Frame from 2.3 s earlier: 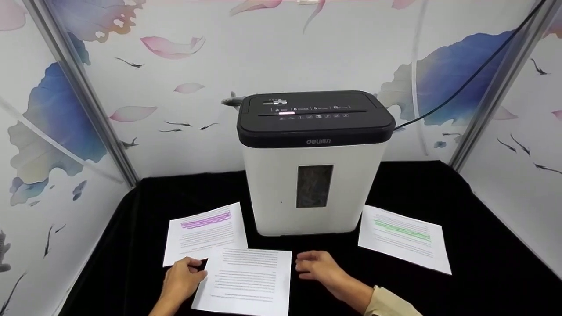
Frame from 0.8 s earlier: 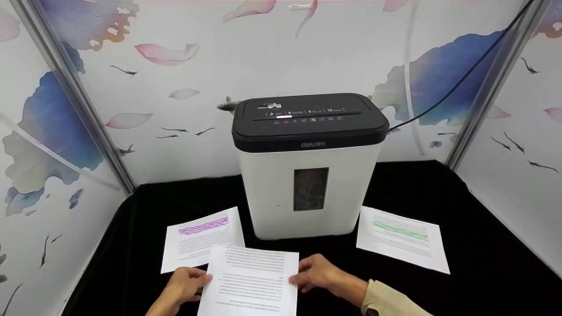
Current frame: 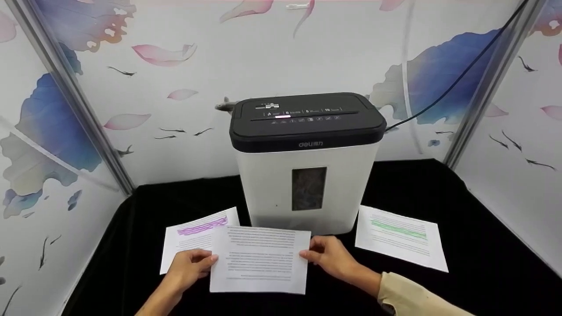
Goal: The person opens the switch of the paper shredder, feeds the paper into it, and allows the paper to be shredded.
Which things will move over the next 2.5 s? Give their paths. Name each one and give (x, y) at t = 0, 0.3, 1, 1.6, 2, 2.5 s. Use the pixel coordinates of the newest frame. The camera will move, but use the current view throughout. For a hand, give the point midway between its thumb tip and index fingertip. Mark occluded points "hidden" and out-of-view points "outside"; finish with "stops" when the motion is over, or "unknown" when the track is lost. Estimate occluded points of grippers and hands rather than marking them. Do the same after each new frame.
plain printed paper sheet: (260, 260) (267, 251) (285, 229) (293, 195) (293, 175) (297, 133)
left hand: (221, 257) (229, 250) (244, 230) (247, 201) (246, 182) (246, 140)
right hand: (307, 255) (312, 243) (335, 220) (343, 183) (347, 165) (358, 124)

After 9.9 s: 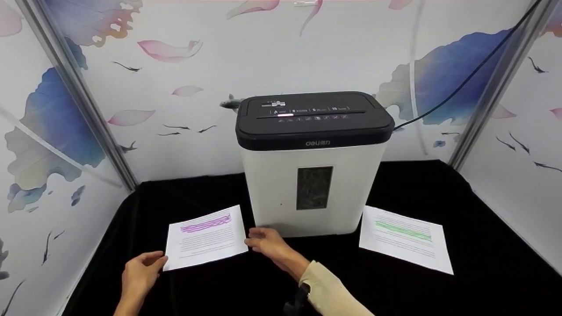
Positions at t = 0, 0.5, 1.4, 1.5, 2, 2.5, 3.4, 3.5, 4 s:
purple-highlighted paper sheet: (206, 237) (206, 237) (206, 241) (205, 242) (208, 238) (210, 229) (239, 204) (243, 201) (271, 179)
left hand: (170, 255) (165, 255) (172, 264) (172, 263) (174, 264) (179, 260) (203, 232) (206, 228) (225, 206)
right hand: (252, 235) (250, 237) (249, 244) (248, 246) (253, 244) (262, 235) (297, 213) (301, 210) (329, 192)

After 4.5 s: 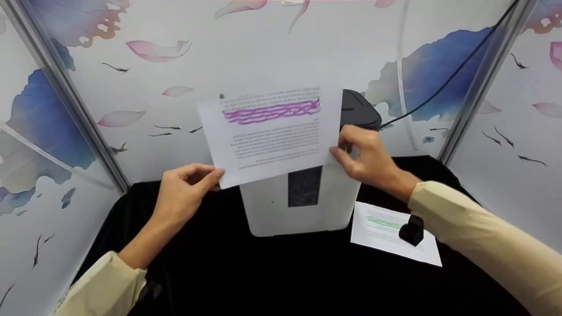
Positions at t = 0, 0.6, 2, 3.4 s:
purple-highlighted paper sheet: (274, 134) (299, 83) (305, 82) (300, 100)
left hand: (228, 173) (250, 118) (260, 106) (256, 98)
right hand: (339, 153) (359, 102) (354, 106) (352, 92)

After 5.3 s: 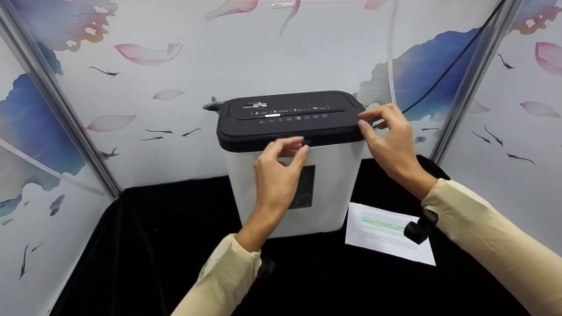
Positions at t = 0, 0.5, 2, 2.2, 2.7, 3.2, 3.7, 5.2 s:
green-highlighted paper sheet: (388, 233) (388, 233) (388, 233) (388, 233) (387, 233) (389, 233) (390, 233) (369, 199)
left hand: (309, 144) (332, 174) (350, 232) (352, 234) (353, 237) (355, 237) (353, 236) (322, 209)
right hand: (363, 121) (390, 140) (415, 217) (418, 223) (422, 232) (427, 240) (429, 241) (408, 198)

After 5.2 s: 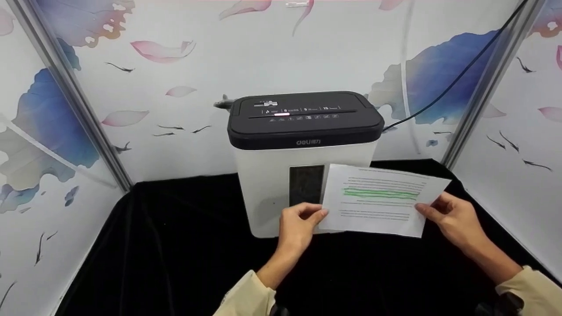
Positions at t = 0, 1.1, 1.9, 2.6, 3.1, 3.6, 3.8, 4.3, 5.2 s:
green-highlighted paper sheet: (379, 200) (336, 159) (310, 99) (306, 77) (307, 82) (302, 84) (302, 84) (302, 89) (302, 102)
left hand: (330, 209) (285, 179) (258, 122) (257, 98) (258, 101) (256, 106) (254, 107) (259, 97) (257, 96)
right hand: (418, 202) (382, 161) (360, 102) (354, 79) (353, 81) (349, 86) (348, 91) (347, 97) (348, 87)

